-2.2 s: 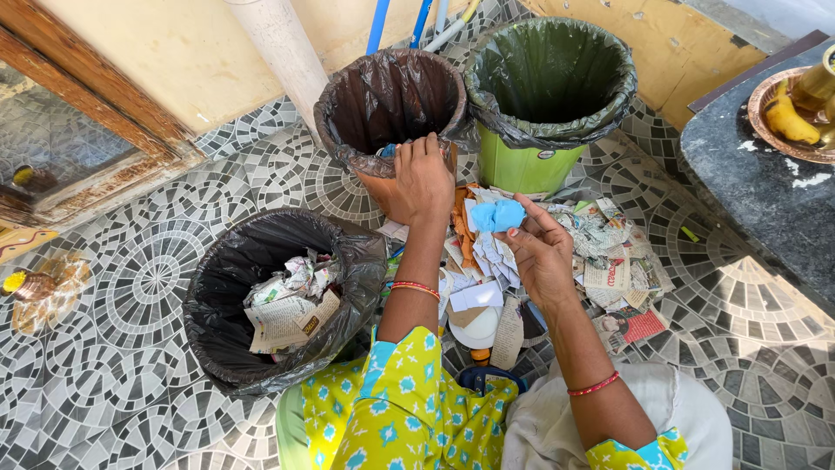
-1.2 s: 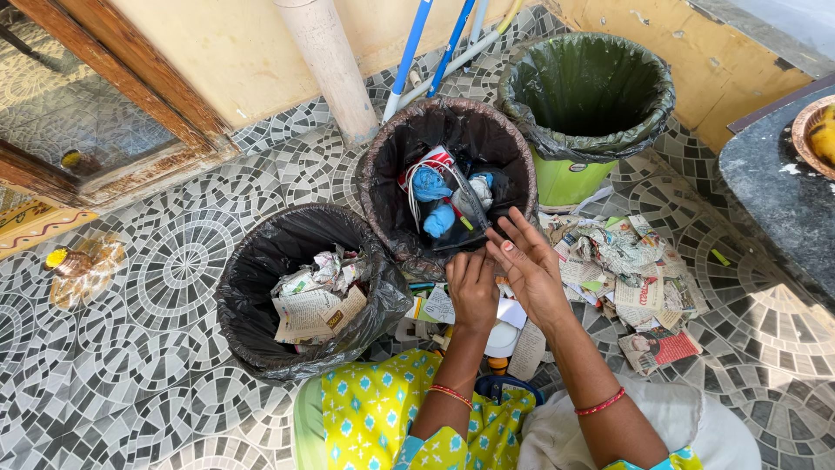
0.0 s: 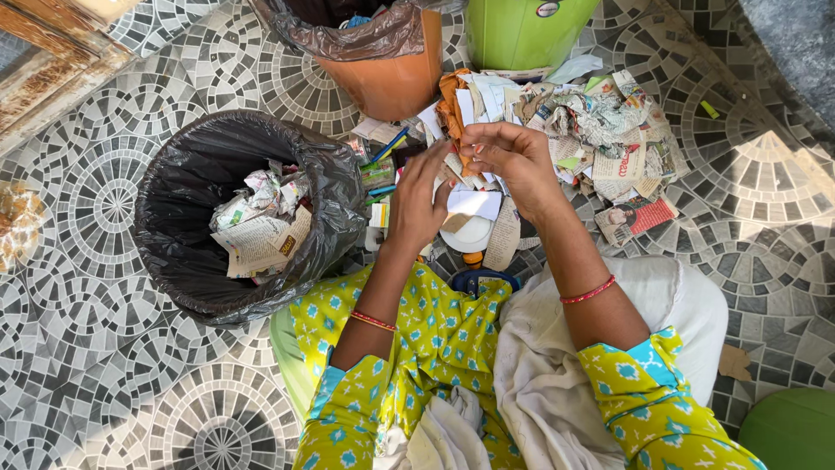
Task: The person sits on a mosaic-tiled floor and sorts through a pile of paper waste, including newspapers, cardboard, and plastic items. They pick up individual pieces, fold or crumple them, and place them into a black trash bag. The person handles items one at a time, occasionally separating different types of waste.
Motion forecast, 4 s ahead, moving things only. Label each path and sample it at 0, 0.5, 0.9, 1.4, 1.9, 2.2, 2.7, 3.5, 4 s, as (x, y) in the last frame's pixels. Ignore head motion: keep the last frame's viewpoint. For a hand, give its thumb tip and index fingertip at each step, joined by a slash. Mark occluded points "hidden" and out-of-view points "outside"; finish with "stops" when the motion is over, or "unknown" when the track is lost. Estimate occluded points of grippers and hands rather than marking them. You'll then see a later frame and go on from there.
pink Vaseline packaging card: hidden (410, 205) (409, 195) (414, 207) (431, 211) (436, 213) (264, 229) (276, 227) (276, 227)
left hand: (447, 184)/(445, 143) (404, 228)/(401, 215) (398, 231)/(391, 212) (406, 223)/(384, 201) (402, 249)/(386, 231) (360, 263)/(332, 252) (127, 290)/(101, 285) (156, 290)/(139, 263) (276, 263)/(269, 250)
right hand: (478, 149)/(469, 135) (448, 227)/(436, 215) (445, 243)/(418, 222) (443, 202)/(430, 194) (455, 189)/(458, 178) (463, 199)/(467, 185) (265, 232)/(258, 221) (259, 248)/(239, 239) (397, 211)/(387, 200)

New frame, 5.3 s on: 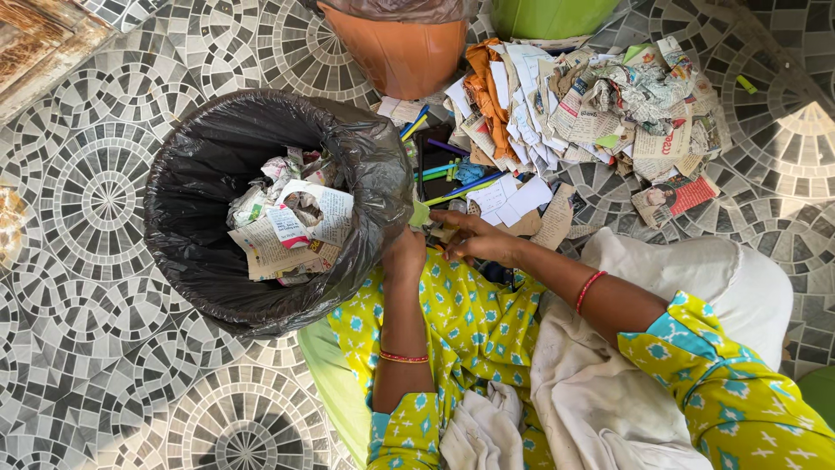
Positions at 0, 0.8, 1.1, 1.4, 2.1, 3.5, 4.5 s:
green and yellow carton piece: (417, 214) (421, 218) (442, 216) (462, 211) (422, 231) (316, 247) (316, 247)
torn newspaper strip: (555, 218) (555, 218) (555, 218) (555, 218) (555, 218) (555, 218) (548, 234)
left hand: (418, 230)/(408, 222) (421, 233)/(411, 221) (422, 225)/(412, 210) (444, 227)/(439, 208) (311, 297)/(287, 301) (469, 247)/(468, 231) (529, 251)/(526, 224)
right hand: (451, 255)/(428, 214) (448, 236)/(438, 220) (462, 215)/(463, 208) (484, 199)/(487, 192) (439, 259)/(427, 235) (513, 209)/(502, 170) (559, 198)/(555, 181)

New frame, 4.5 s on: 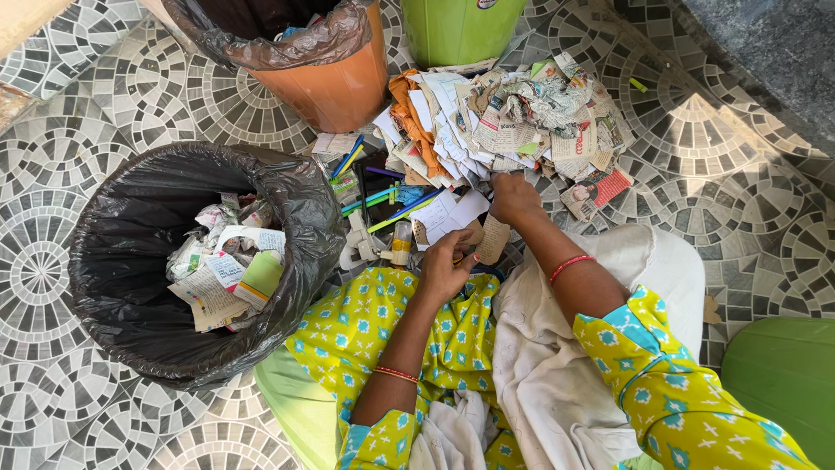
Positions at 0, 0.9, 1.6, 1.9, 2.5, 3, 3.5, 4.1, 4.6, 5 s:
torn newspaper strip: (493, 239) (465, 223) (452, 226) (454, 231) (312, 260) (213, 273) (243, 302) stops
left hand: (476, 258)/(470, 232) (465, 240)/(460, 227) (441, 236)/(441, 224) (434, 244)/(435, 228) (203, 343)/(183, 343) (148, 368)/(130, 343) (163, 364)/(146, 334) (283, 307)/(280, 289) (453, 237)/(452, 216) (466, 238)/(456, 213)
right hand: (499, 204)/(494, 188) (463, 207)/(452, 180) (474, 193)/(472, 173) (484, 191)/(485, 176) (340, 275)/(321, 254) (232, 313)/(187, 296) (248, 310)/(208, 291) (375, 250)/(347, 236) (490, 225)/(478, 206) (501, 206)/(494, 192)

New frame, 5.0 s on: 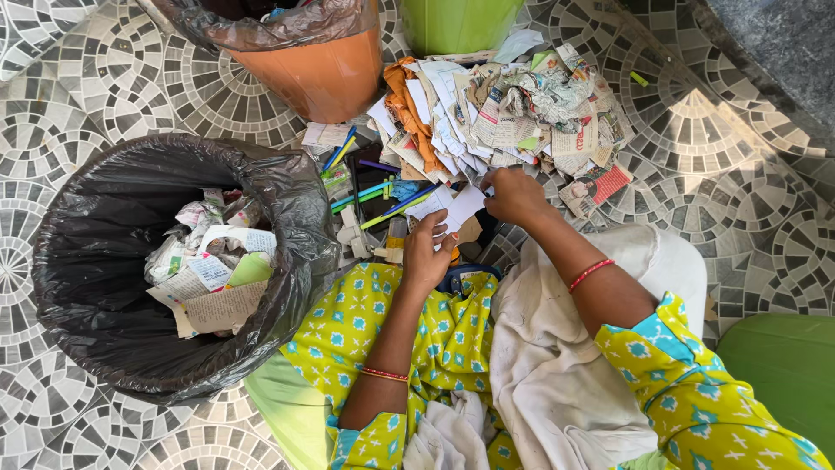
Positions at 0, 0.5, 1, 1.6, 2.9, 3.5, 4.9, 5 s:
plain white paper strip: (462, 208) (459, 210) (459, 211) (459, 211) (460, 201) (345, 205) (244, 296) (244, 296)
left hand: (455, 237)/(445, 211) (458, 238)/(441, 209) (461, 239)/(441, 208) (461, 240)/(443, 210) (443, 247)/(436, 220) (235, 342)/(191, 319) (206, 353)/(184, 318) (285, 325)/(275, 288)
right hand: (490, 204)/(484, 190) (472, 215)/(484, 189) (473, 212)/(485, 186) (468, 208)/(467, 183) (473, 204)/(464, 177) (340, 227)/(325, 176) (334, 242)/(302, 209) (383, 229)/(358, 199)

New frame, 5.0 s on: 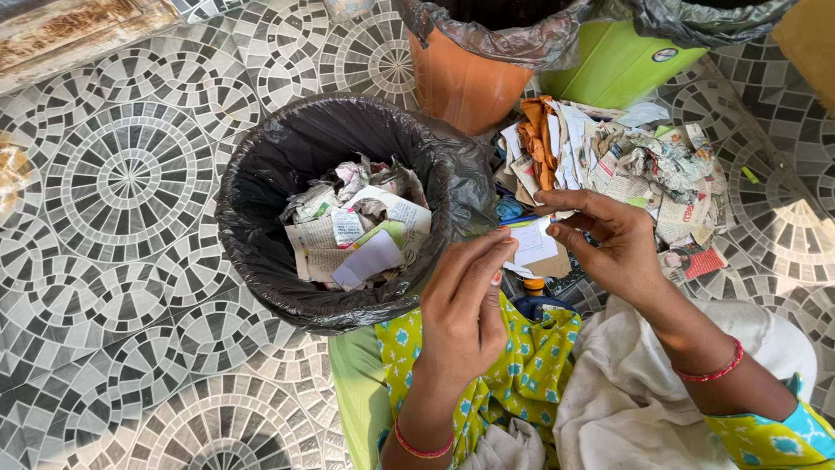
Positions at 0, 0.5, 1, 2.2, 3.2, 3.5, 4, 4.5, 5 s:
white paper note with blue writing: (532, 240) (532, 240) (539, 245) (546, 241) (594, 234) (480, 227) (373, 210) (380, 239) (380, 239)
left hand: (486, 277)/(505, 240) (537, 256)/(546, 235) (538, 261)/(536, 234) (546, 246)/(541, 228) (576, 254)/(570, 239) (431, 266)/(428, 263) (334, 258)/(323, 236) (337, 261)/(327, 235) (405, 246)/(398, 221)
right hand: (552, 231)/(542, 199) (569, 257)/(569, 237) (558, 254)/(566, 225) (583, 242)/(579, 231) (651, 228)/(658, 212) (544, 225)/(548, 210) (396, 208)/(386, 188) (414, 217)/(399, 186) (488, 213)/(487, 196)

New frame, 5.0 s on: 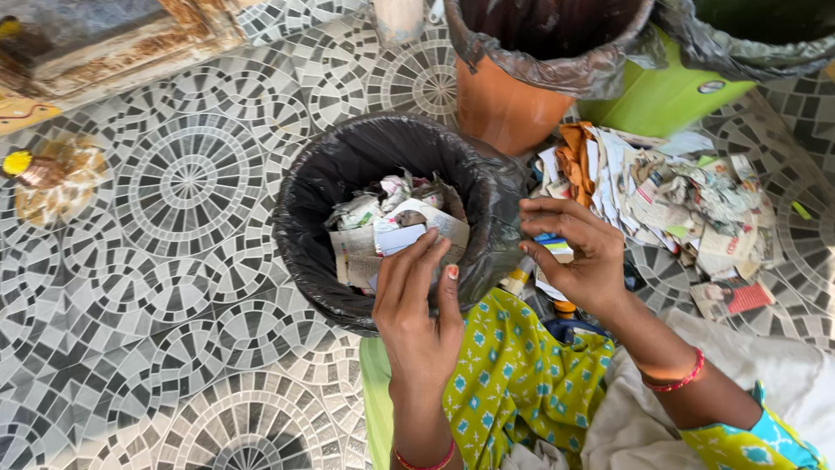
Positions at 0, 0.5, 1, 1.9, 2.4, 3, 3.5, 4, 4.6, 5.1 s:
brown cardboard piece: (595, 293) (595, 293) (595, 293) (594, 282) (603, 277) (617, 261) (657, 264) (557, 242) (399, 216) (394, 236)
left hand: (446, 269)/(442, 245) (602, 291)/(607, 273) (572, 295)/(570, 265) (576, 295)/(571, 261) (576, 281)/(571, 272) (585, 274)/(579, 262) (618, 277)/(610, 260) (505, 275)/(491, 276) (399, 268)/(364, 231) (382, 276)/(359, 234)
right hand: (525, 243)/(525, 227) (630, 292)/(629, 273) (599, 299)/(598, 257) (614, 280)/(608, 274) (613, 275)/(614, 258) (634, 257)/(639, 242) (678, 261)/(696, 233) (598, 242)/(614, 230) (431, 231)/(427, 182) (452, 242)/(441, 181)

